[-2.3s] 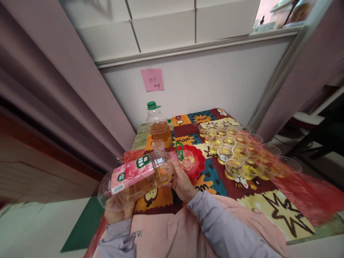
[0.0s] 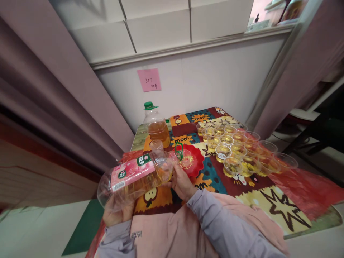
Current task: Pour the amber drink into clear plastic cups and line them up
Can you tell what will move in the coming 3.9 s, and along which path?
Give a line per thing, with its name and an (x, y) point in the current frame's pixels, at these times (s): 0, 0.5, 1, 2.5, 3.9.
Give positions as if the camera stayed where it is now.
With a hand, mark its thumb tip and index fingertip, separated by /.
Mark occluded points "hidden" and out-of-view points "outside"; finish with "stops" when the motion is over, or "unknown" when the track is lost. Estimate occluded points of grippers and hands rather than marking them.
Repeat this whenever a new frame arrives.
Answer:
left hand: (113, 192)/(117, 184) (113, 192)/(116, 183) (113, 193)/(114, 179) stops

